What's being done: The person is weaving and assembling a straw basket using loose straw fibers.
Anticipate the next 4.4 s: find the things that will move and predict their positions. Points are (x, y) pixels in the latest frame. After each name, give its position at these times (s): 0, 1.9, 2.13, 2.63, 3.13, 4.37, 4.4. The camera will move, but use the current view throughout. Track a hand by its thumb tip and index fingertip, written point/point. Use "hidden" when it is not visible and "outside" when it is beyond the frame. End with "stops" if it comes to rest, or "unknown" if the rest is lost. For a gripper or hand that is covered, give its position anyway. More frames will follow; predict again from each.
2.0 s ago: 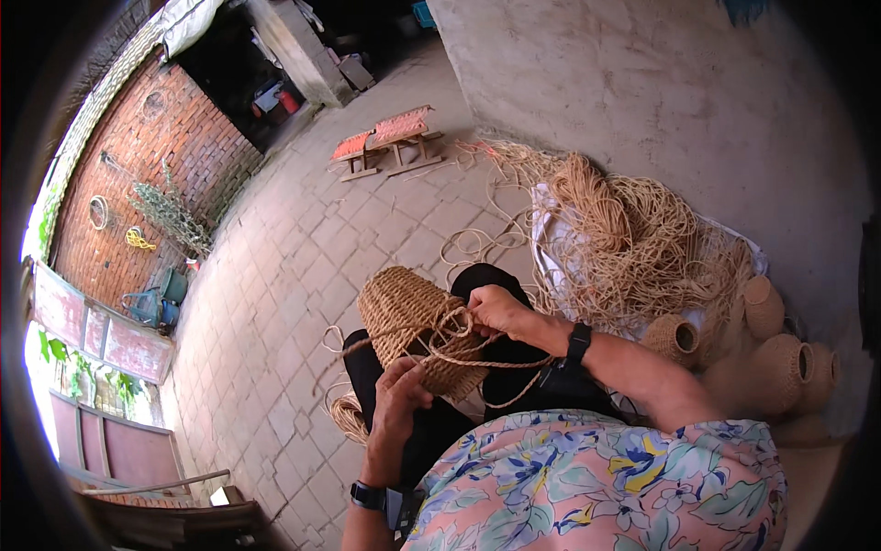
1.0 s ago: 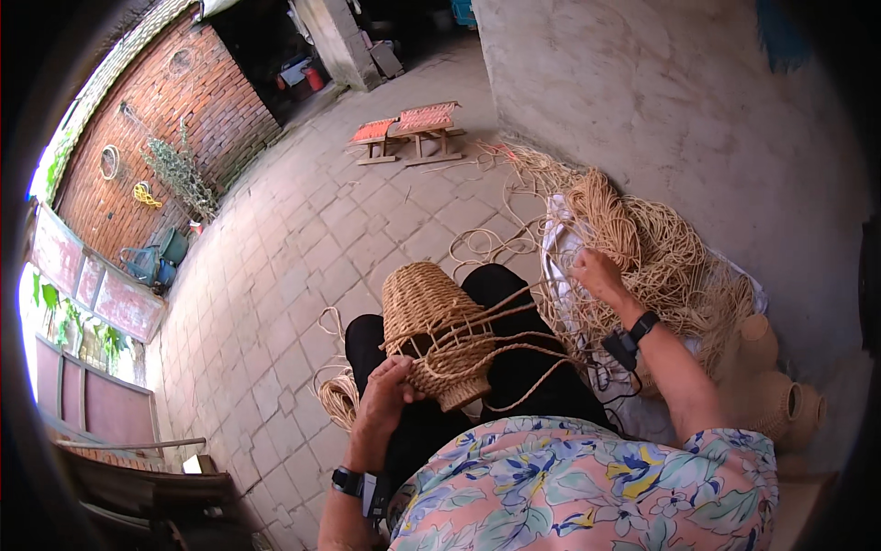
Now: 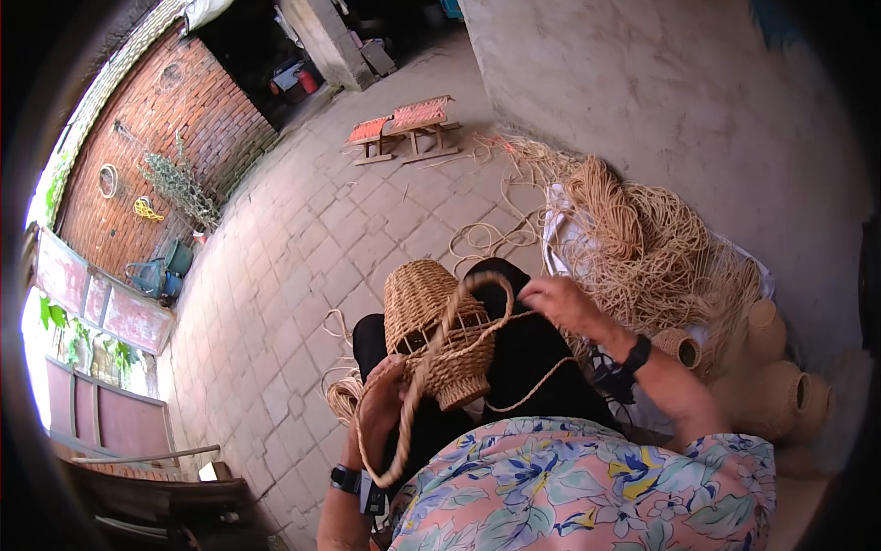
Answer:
straw weaving cord: (475, 282) (514, 320) (481, 333) (480, 336) (486, 286) (474, 304) (474, 304)
left hand: (397, 361)/(406, 359) (420, 353)/(414, 345) (442, 353)/(441, 343) (443, 345)/(448, 327) (423, 352)/(417, 334) (433, 350)/(436, 355) (433, 350)/(436, 355)
right hand: (527, 298)/(527, 294) (544, 296)/(541, 289) (500, 331)/(502, 323) (504, 333)/(500, 325) (548, 235)/(540, 231) (479, 315)/(469, 327) (479, 309)/(467, 321)

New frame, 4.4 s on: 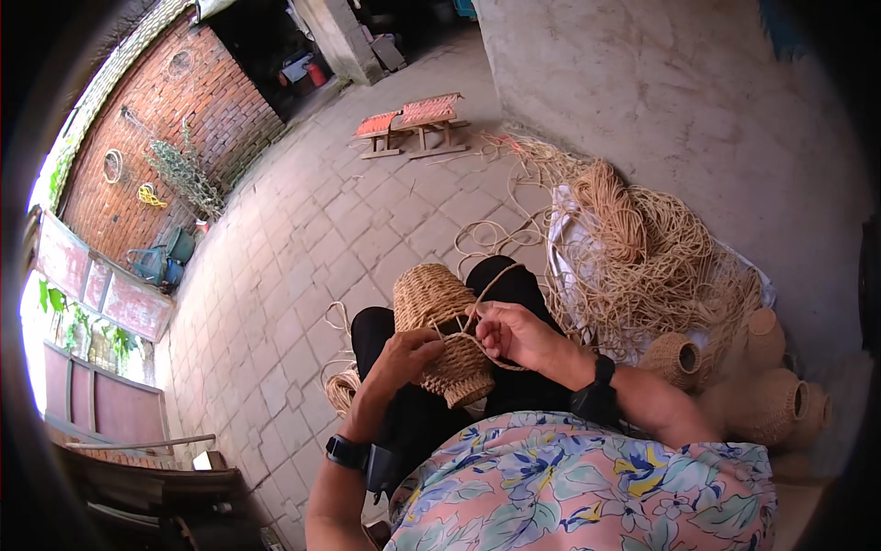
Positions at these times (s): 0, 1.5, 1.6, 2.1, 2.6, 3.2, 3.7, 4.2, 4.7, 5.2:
woven straw basket: (439, 331) (412, 318) (410, 317) (417, 316) (422, 314) (420, 314) (426, 315) (428, 317) (427, 315) (433, 323)
straw weaving cord: (482, 299) (431, 295) (429, 295) (435, 304) (436, 300) (432, 301) (538, 302) (505, 333) (484, 334) (480, 347)
left hand: (439, 343)/(441, 348) (440, 340)/(431, 347) (442, 341)/(433, 348) (443, 350)/(439, 350) (442, 349)/(438, 349) (442, 349)/(437, 348) (438, 351)/(434, 351) (436, 354)/(431, 355) (437, 352)/(432, 354) (424, 360)/(425, 364)
right hand: (487, 304)/(475, 316) (438, 327)/(445, 320) (440, 323)/(452, 320) (463, 323)/(471, 323) (448, 322)/(462, 317) (465, 319)/(476, 315) (638, 266)/(635, 265) (504, 282)/(514, 279) (472, 308)/(476, 304) (462, 324)/(471, 323)

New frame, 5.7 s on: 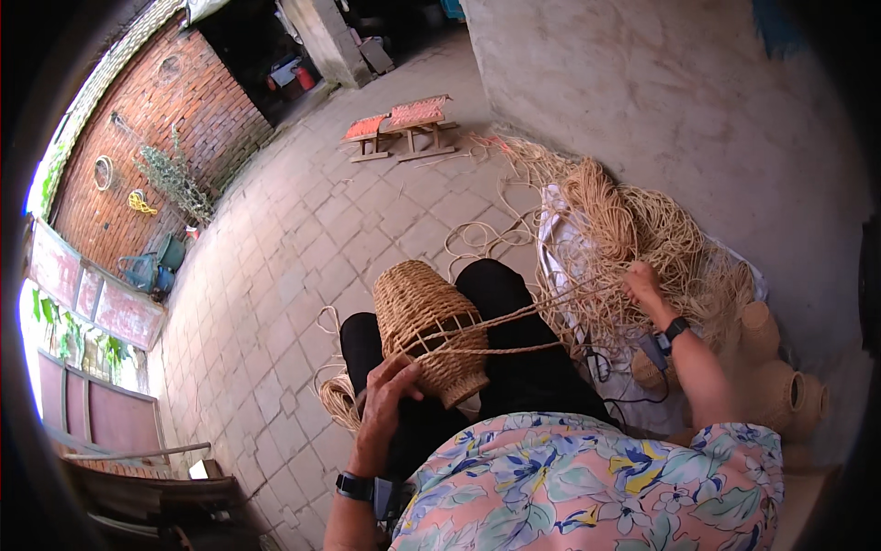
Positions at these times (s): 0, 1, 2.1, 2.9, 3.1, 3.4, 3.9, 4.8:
straw weaving cord: (537, 306) (506, 304) (506, 284) (451, 326) (479, 291) (543, 305) (497, 259) (528, 310)
left hand: (419, 369)/(420, 373) (446, 349)/(457, 325) (478, 348)/(477, 332) (424, 354)/(423, 345) (422, 343)/(421, 334) (432, 333)/(434, 320) (442, 339)/(439, 325) (458, 325)/(458, 318)
right hand: (622, 272)/(625, 280) (497, 321)/(483, 330) (475, 324)/(480, 331) (459, 317)/(471, 325) (505, 290)/(509, 290) (641, 284)/(645, 289) (555, 261)/(556, 268) (488, 294)/(494, 294)

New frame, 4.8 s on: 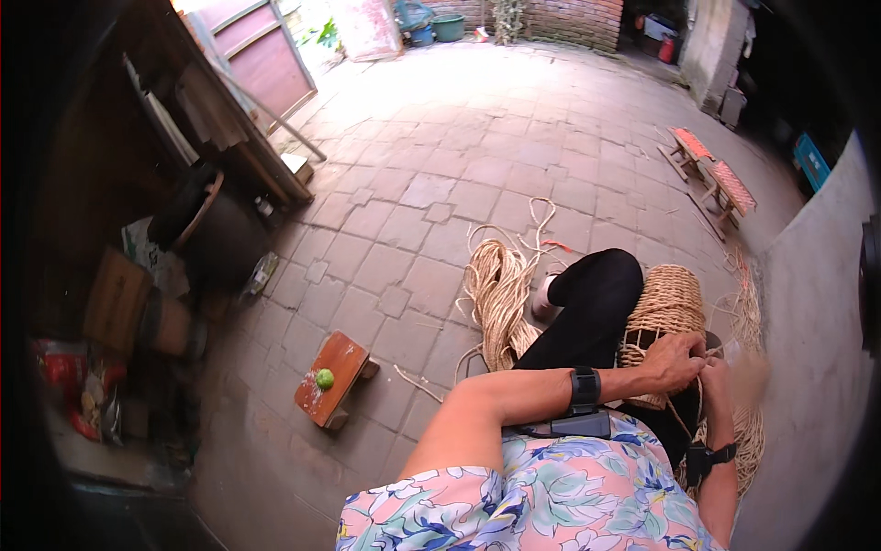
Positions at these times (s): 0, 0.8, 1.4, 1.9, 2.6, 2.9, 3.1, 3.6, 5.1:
woven straw basket: (663, 324) (668, 323) (676, 332) (678, 333) (692, 337) (695, 336) (684, 334) (677, 347) (691, 354)
straw weaving cord: (695, 399) (688, 375) (675, 374) (653, 408) (707, 387) (681, 367) (690, 358) (688, 367) (667, 404)
left hand: (697, 361)/(694, 355) (653, 329)/(649, 335) (652, 316)/(646, 327) (648, 343)/(646, 344) (681, 369)/(683, 363) (682, 368)/(684, 363) (681, 368)/(683, 362) (656, 337)/(655, 330) (676, 350)/(683, 340)
right hand: (696, 361)/(695, 365) (734, 345)/(733, 343) (697, 384)/(695, 394) (716, 486)/(714, 488) (712, 388)/(706, 384) (680, 376)/(681, 377) (675, 375)/(674, 377) (714, 371)/(709, 373) (712, 461)/(707, 467)

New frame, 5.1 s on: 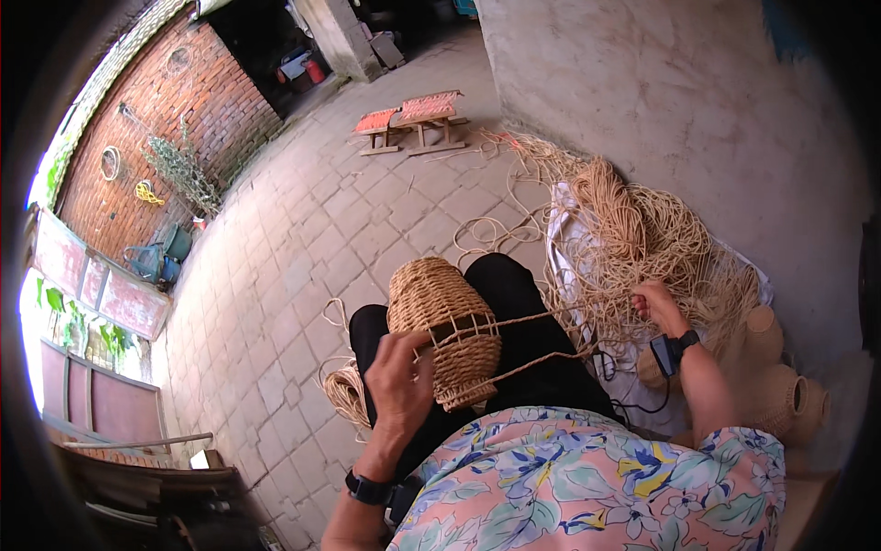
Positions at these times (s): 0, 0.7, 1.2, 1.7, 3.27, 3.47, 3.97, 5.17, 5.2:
woven straw basket: (443, 331) (447, 321) (433, 314) (430, 320) (442, 324) (442, 325) (445, 323) (447, 330) (447, 331)
straw weaving cord: (544, 314) (518, 289) (473, 341) (463, 351) (532, 297) (539, 303) (512, 316) stops
left hand: (426, 348)/(421, 337) (411, 344)/(404, 337) (412, 354)/(402, 353) (423, 360)/(411, 360) (398, 357)/(387, 356) (397, 357)/(386, 356) (445, 354)/(430, 340) (428, 331)/(430, 318) (431, 330)/(433, 317)
right hand: (635, 284)/(638, 293) (602, 270)/(600, 276) (459, 315)/(469, 314) (469, 323)/(481, 317) (579, 279)/(581, 286) (609, 281)/(612, 292) (519, 295)/(515, 289) (513, 312)/(516, 325) (513, 312)/(516, 324)

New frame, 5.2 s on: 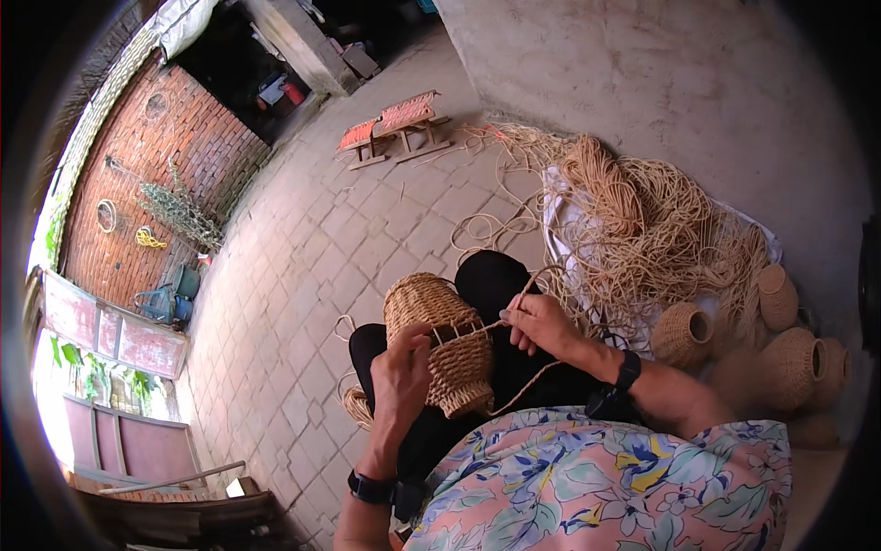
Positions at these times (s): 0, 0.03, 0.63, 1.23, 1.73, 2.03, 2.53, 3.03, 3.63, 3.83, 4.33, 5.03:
straw weaving cord: (498, 322) (498, 323) (492, 308) (495, 308) (483, 309) (526, 301) (506, 299) (494, 305) (483, 311) (524, 306) (518, 307) (513, 300)
left hand: (420, 345)/(421, 332) (422, 344)/(424, 330) (462, 363)/(458, 347) (460, 366)/(456, 356) (417, 361)/(417, 353) (407, 353)/(399, 345) (453, 350)/(450, 336) (462, 354)/(457, 341) (411, 356)/(411, 352) (415, 358)/(415, 354) (438, 348)/(441, 334) (424, 355)/(424, 350)
right hand: (504, 314)/(509, 326) (504, 314)/(509, 325) (474, 339)/(485, 339) (474, 327)/(481, 327) (504, 283)/(512, 286) (611, 261)/(611, 265) (532, 271)/(529, 272) (472, 328)/(477, 317) (505, 296)/(513, 304) (588, 266)/(591, 273) (569, 260)/(585, 266) (579, 245)/(582, 246)

